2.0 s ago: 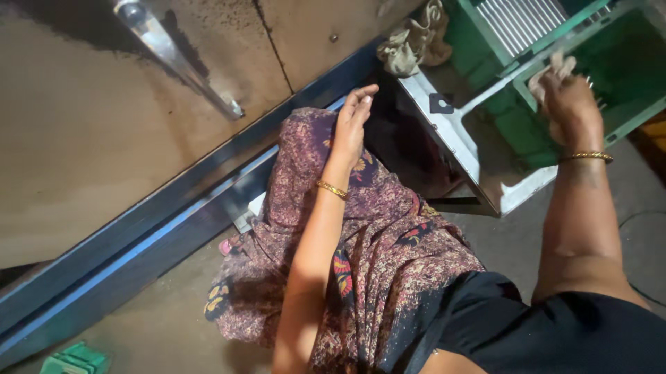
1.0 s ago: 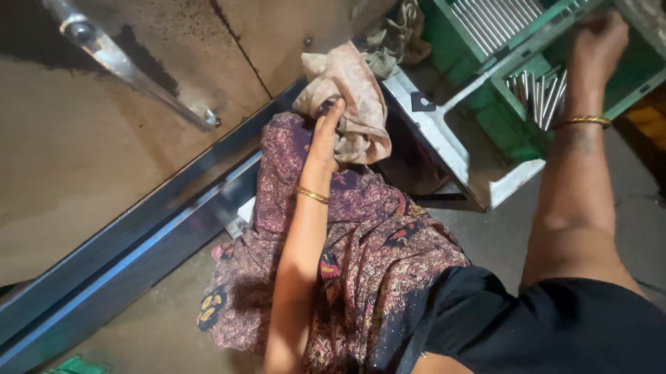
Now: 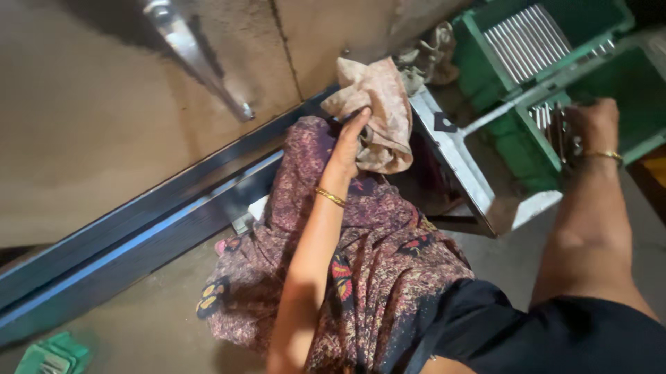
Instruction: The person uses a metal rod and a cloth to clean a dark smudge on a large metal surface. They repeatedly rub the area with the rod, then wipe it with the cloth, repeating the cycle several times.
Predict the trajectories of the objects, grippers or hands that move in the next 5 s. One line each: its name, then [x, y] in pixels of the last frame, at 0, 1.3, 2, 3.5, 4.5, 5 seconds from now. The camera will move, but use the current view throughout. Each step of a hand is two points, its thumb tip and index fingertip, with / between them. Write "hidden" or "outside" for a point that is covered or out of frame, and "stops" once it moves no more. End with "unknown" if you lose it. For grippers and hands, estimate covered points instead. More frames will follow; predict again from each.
beige wiping cloth: [375, 112] [320, 166] [260, 223] [213, 249] [244, 197] [512, 20]
steel rod: hidden [456, 17] [299, 222] [240, 199] hidden hidden
left hand: [366, 112]/[377, 110] [325, 133]/[340, 133] [236, 160]/[260, 153] [242, 232]/[257, 216] [250, 196]/[263, 165] [302, 172]/[311, 148]
right hand: [567, 105]/[575, 105] [468, 9]/outside [312, 238]/[303, 226] [248, 221]/[234, 214] [287, 217]/[274, 168] [525, 44]/[537, 12]

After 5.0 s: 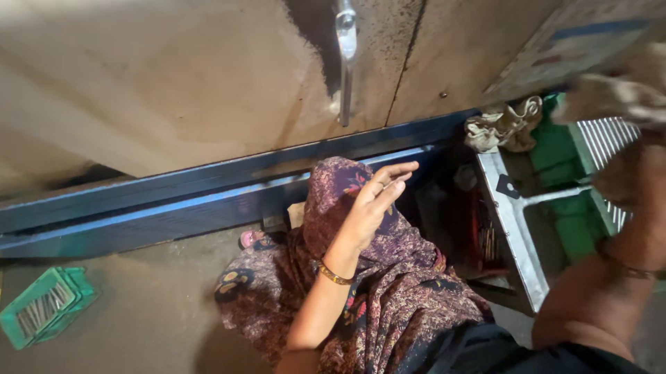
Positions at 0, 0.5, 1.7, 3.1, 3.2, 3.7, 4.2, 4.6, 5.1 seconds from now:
beige wiping cloth: [619, 119] [626, 199] [584, 237] [584, 237] [584, 237] hidden hidden hidden hidden
steel rod: hidden hidden [377, 154] [343, 174] [343, 179] [432, 62] outside outside [390, 14]
left hand: [401, 185]/[412, 168] [407, 189]/[418, 178] [377, 203]/[383, 187] [334, 204]/[339, 201] [334, 200]/[339, 201] [307, 150]/[305, 141] [296, 55]/[298, 38] [345, 46]/[314, 5] [349, 61]/[317, 1]
right hand: [620, 143]/[639, 120] [630, 141]/[665, 101] [383, 138]/[387, 100] [346, 184]/[338, 166] [346, 185]/[337, 170] [424, 69]/[395, 37] outside [380, 6]/outside [383, 17]/[351, 6]

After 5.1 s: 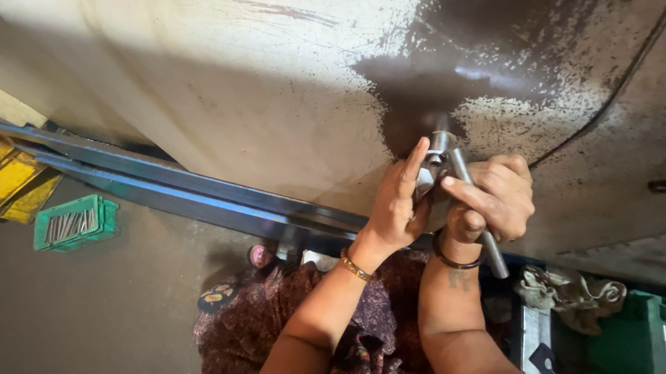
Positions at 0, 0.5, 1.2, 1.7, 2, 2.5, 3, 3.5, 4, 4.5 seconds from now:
steel rod: [479, 213] [478, 208] [480, 211] [488, 211] [472, 212] [477, 208] [479, 211] [498, 216] [504, 200] [493, 205]
right hand: [469, 220]/[447, 176] [474, 220]/[458, 177] [477, 235]/[458, 178] [481, 244]/[473, 187] [460, 232]/[442, 180] [465, 214]/[448, 172] [469, 217]/[447, 171] [489, 225]/[482, 176] [498, 186]/[495, 152] [478, 185]/[468, 151]

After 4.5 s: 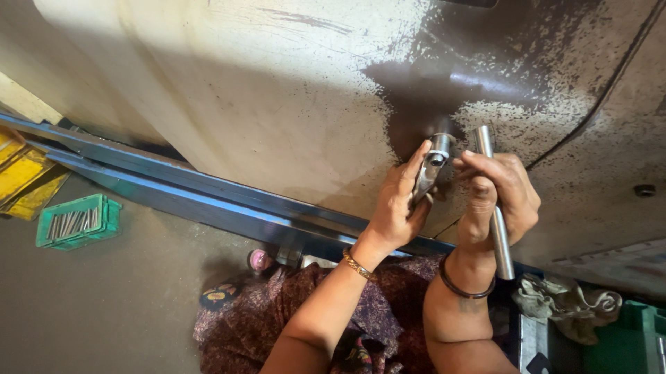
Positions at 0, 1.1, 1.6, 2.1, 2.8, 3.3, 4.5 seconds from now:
steel rod: [494, 203] [520, 221] [525, 223] [531, 221] [544, 220] [551, 221] [482, 206]
left hand: [428, 196]/[425, 145] [429, 193]/[427, 143] [423, 193]/[427, 143] [420, 196]/[426, 147] [420, 196]/[427, 149] [422, 196]/[427, 150] [422, 196]/[417, 159]
right hand: [480, 183]/[471, 152] [511, 201]/[498, 166] [517, 193]/[500, 168] [525, 192]/[507, 166] [544, 192]/[524, 171] [558, 194]/[534, 171] [460, 178]/[453, 156]

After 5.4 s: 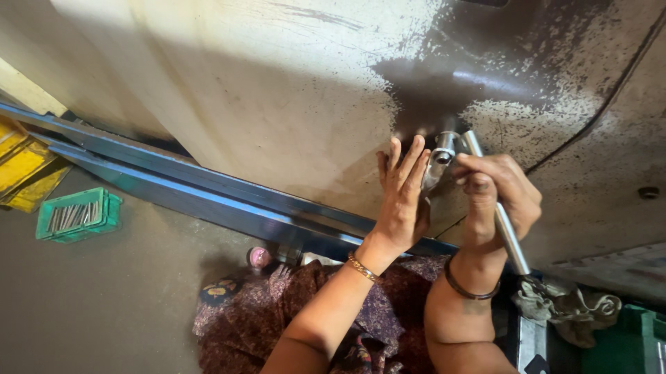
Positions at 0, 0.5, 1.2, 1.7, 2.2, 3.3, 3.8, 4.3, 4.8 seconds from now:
steel rod: [496, 203] [556, 213] [559, 206] [527, 196] [530, 198] [563, 213] [557, 248] [454, 139] [430, 35]
smudged sliding machine door with handle: [312, 104] [312, 104] [312, 104] [312, 104] [323, 101] [244, 75] [202, 96] [174, 115] [173, 115]
left hand: [420, 188]/[424, 154] [419, 194]/[426, 153] [419, 197]/[427, 155] [421, 196]/[429, 156] [424, 200]/[433, 181] [341, 156]/[343, 152] [281, 155]/[282, 149] [259, 168]/[259, 160] [250, 173]/[247, 169]
right hand: [478, 176]/[468, 155] [561, 189]/[541, 167] [542, 192]/[570, 157] [520, 190]/[524, 157] [528, 195]/[530, 160] [572, 211]/[572, 176] [555, 251]/[547, 180] [428, 118]/[416, 106] [419, 15]/[405, 17]

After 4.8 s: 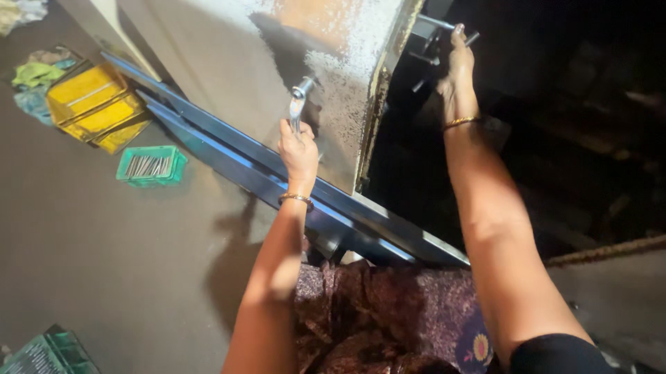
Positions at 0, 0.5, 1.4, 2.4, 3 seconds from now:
steel rod: [469, 42] [472, 57] [445, 15] stops
steel rod: [437, 23] [516, 42] [485, 40] [440, 31] [439, 38]
left hand: [301, 133]/[300, 128] [294, 128]/[293, 125] [293, 125]/[293, 120] [291, 116]/[289, 115] [290, 119]/[287, 112]
right hand: [461, 23]/[448, 26] [537, 38]/[501, 35] [471, 31]/[495, 30] [415, 29]/[478, 7] [415, 33]/[478, 10]

